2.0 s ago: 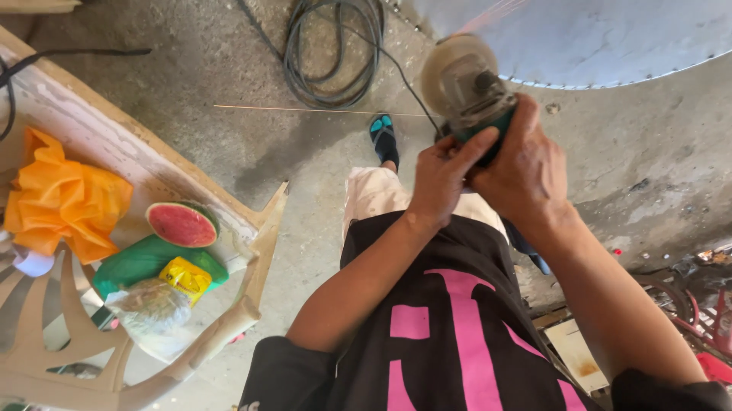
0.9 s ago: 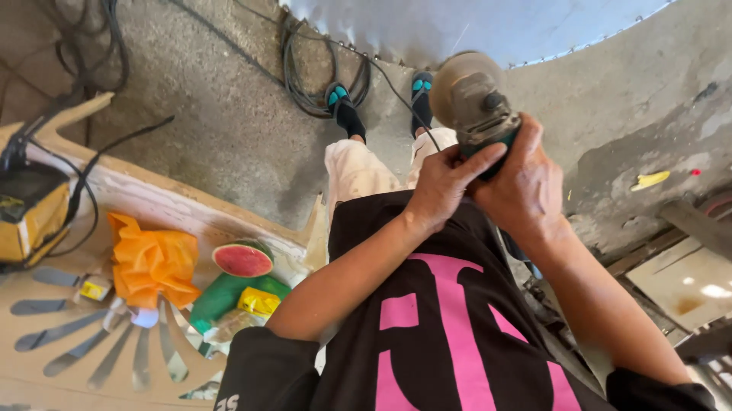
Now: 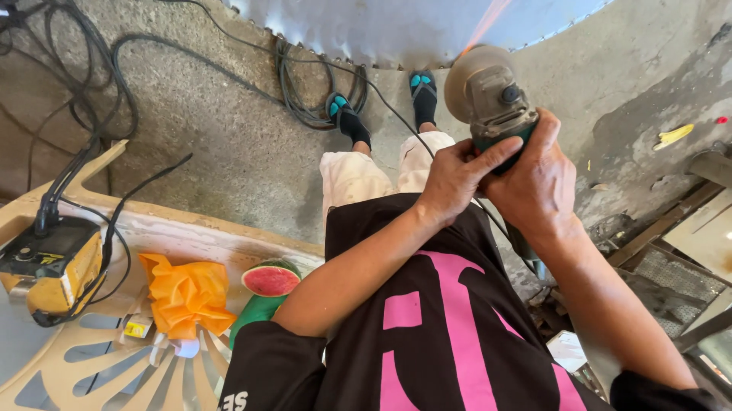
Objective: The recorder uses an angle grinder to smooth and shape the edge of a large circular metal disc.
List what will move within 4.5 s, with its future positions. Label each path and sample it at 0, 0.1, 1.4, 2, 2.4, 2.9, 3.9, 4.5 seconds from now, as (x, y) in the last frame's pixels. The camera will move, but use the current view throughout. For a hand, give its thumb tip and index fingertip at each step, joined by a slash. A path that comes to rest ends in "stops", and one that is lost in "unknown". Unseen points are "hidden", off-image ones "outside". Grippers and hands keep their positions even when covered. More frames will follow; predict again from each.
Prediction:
teal angle grinder: (503, 143) (505, 143) (473, 142) (391, 141) (469, 151) (416, 145) (373, 157) (296, 131)
left hand: (506, 144)/(508, 153) (507, 144)/(508, 155) (475, 145)/(480, 156) (392, 146)/(408, 142) (470, 156)/(474, 165) (413, 146)/(427, 155) (367, 155)/(383, 164) (279, 126)/(312, 129)
right hand: (483, 155)/(538, 111) (484, 155)/(539, 111) (456, 155)/(508, 109) (388, 159)/(420, 102) (454, 164)/(500, 125) (406, 155)/(448, 110) (355, 165)/(402, 128) (287, 141)/(329, 94)

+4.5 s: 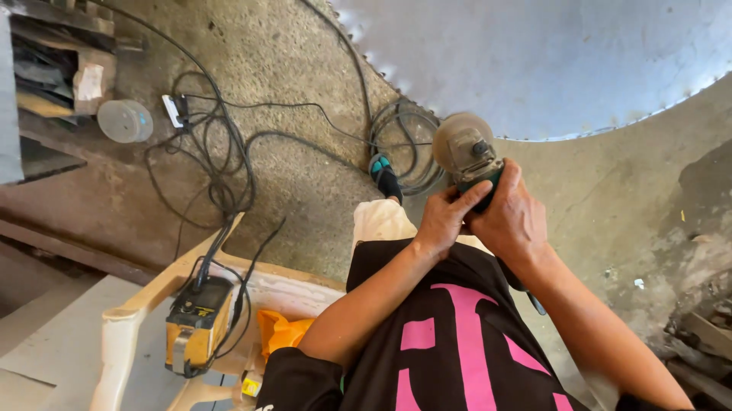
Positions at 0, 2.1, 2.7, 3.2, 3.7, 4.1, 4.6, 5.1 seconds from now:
teal angle grinder: (482, 188) (452, 238) (458, 223) (439, 192) (498, 212) (465, 199) (394, 158) (450, 195)
left hand: (481, 185)/(487, 187) outside (417, 220)/(407, 223) (428, 185)/(417, 205) (492, 197)/(472, 217) (456, 187)/(444, 208) (375, 153)/(374, 177) (436, 181)/(426, 204)
right hand: (470, 197)/(509, 160) (427, 217)/(483, 229) (434, 208)/(490, 214) (419, 190)/(469, 188) (475, 202)/(527, 205) (441, 194)/(494, 193) (372, 164)/(425, 149) (419, 190)/(476, 185)

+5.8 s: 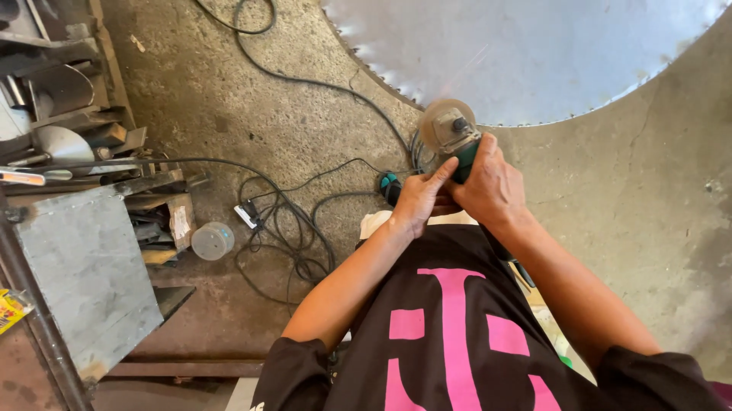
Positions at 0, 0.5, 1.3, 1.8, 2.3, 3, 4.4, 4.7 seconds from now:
teal angle grinder: (465, 160) (504, 186) (424, 138) (380, 124) (419, 159) (372, 129) (334, 88) (306, 55)
left hand: (448, 163)/(455, 184) (491, 174)/(486, 201) (409, 138)/(417, 162) (365, 121)/(370, 143) (414, 142)/(404, 168) (362, 110)/(360, 141) (323, 68)/(325, 105) (295, 37)/(302, 78)
right hand: (449, 172)/(483, 143) (475, 189)/(524, 169) (402, 151)/(445, 121) (358, 133)/(405, 107) (392, 150)/(442, 150) (345, 120)/(397, 120) (306, 77)/(360, 80) (276, 48)/(332, 47)

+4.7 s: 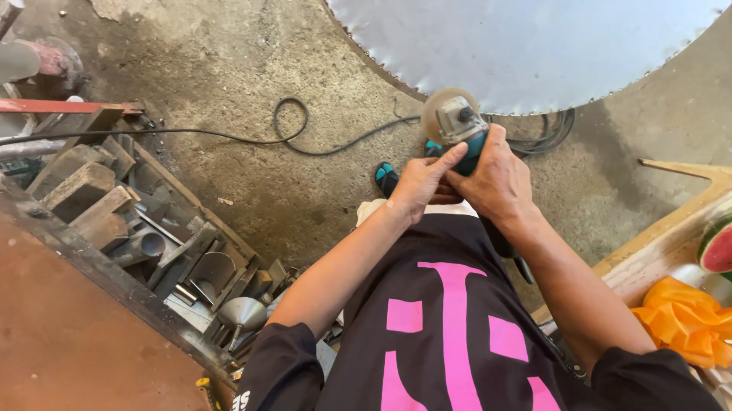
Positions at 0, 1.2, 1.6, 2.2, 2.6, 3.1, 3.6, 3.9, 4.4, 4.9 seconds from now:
teal angle grinder: (469, 154) (399, 120) (400, 135) (365, 97) (363, 100) (403, 139) (333, 72) (297, 20) (330, 82) (283, 27)
left hand: (459, 149)/(462, 169) (385, 110)/(390, 139) (388, 117)/(388, 148) (352, 85)/(356, 120) (351, 88)/(356, 123) (394, 121)/(389, 154) (321, 51)/(324, 92) (280, 2)/(289, 51) (321, 56)/(308, 97) outside/(264, 33)
right hand: (446, 167)/(491, 134) (372, 128)/(420, 100) (372, 137)/(423, 116) (338, 102)/(388, 78) (335, 106)/(387, 82) (379, 138)/(429, 126) (306, 72)/(360, 53) (267, 24)/(324, 8) (302, 80)/(359, 80) (258, 30)/(318, 33)

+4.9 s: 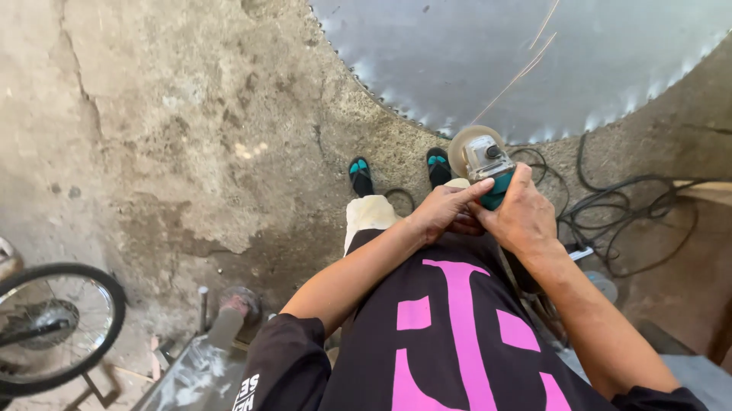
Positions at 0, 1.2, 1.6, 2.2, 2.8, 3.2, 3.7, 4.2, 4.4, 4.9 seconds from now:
teal angle grinder: (494, 191) (434, 179) (429, 174) (417, 162) (366, 118) (413, 165) (375, 140) (322, 89) (305, 64) (344, 133)
left hand: (486, 181)/(481, 204) (424, 168)/(423, 196) (418, 162)/(417, 191) (403, 150)/(405, 181) (351, 107)/(363, 142) (397, 152)/(401, 183) (361, 127)/(367, 159) (303, 69)/(314, 112) (286, 42)/(295, 88) (333, 109)/(329, 144)
right hand: (472, 204)/(517, 171) (412, 190)/(462, 169) (405, 186)/(456, 161) (392, 175)/(442, 147) (345, 136)/(390, 104) (387, 177)/(435, 149) (353, 155)/(401, 126) (298, 102)/(349, 79) (283, 79)/(333, 56) (321, 135)/(369, 125)

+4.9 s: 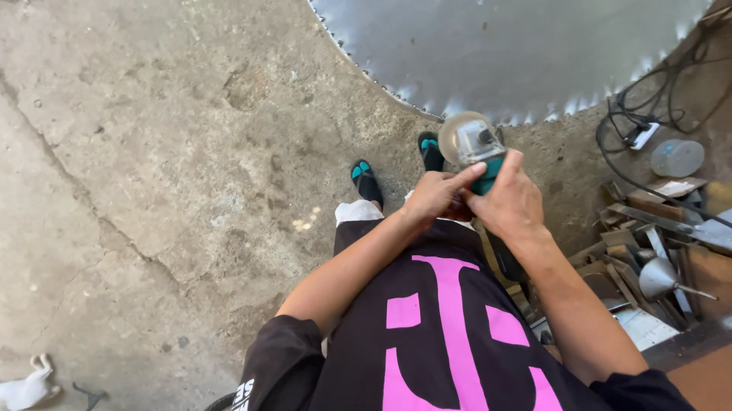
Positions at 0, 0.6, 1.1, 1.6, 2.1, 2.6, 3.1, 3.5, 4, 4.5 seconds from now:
teal angle grinder: (488, 177) (468, 165) (408, 130) (426, 143) (448, 152) (431, 145) (594, 253) (617, 279) (620, 279) (565, 284)
left hand: (476, 165)/(471, 192) (456, 158)/(455, 186) (393, 124)/(405, 154) (412, 137)/(419, 166) (437, 147)/(438, 175) (411, 144)/(412, 168) (498, 90)/(469, 38) (565, 124)/(552, 84) (502, 97)/(481, 52) (447, 123)/(446, 73)
right hand: (464, 190)/(508, 157) (446, 183)/(490, 147) (391, 153)/(428, 110) (406, 162)/(447, 126) (427, 172)/(472, 137) (410, 165)/(451, 126) (573, 236)/(624, 238) (604, 265)/(640, 274) (604, 268)/(641, 275) (563, 261)/(600, 273)

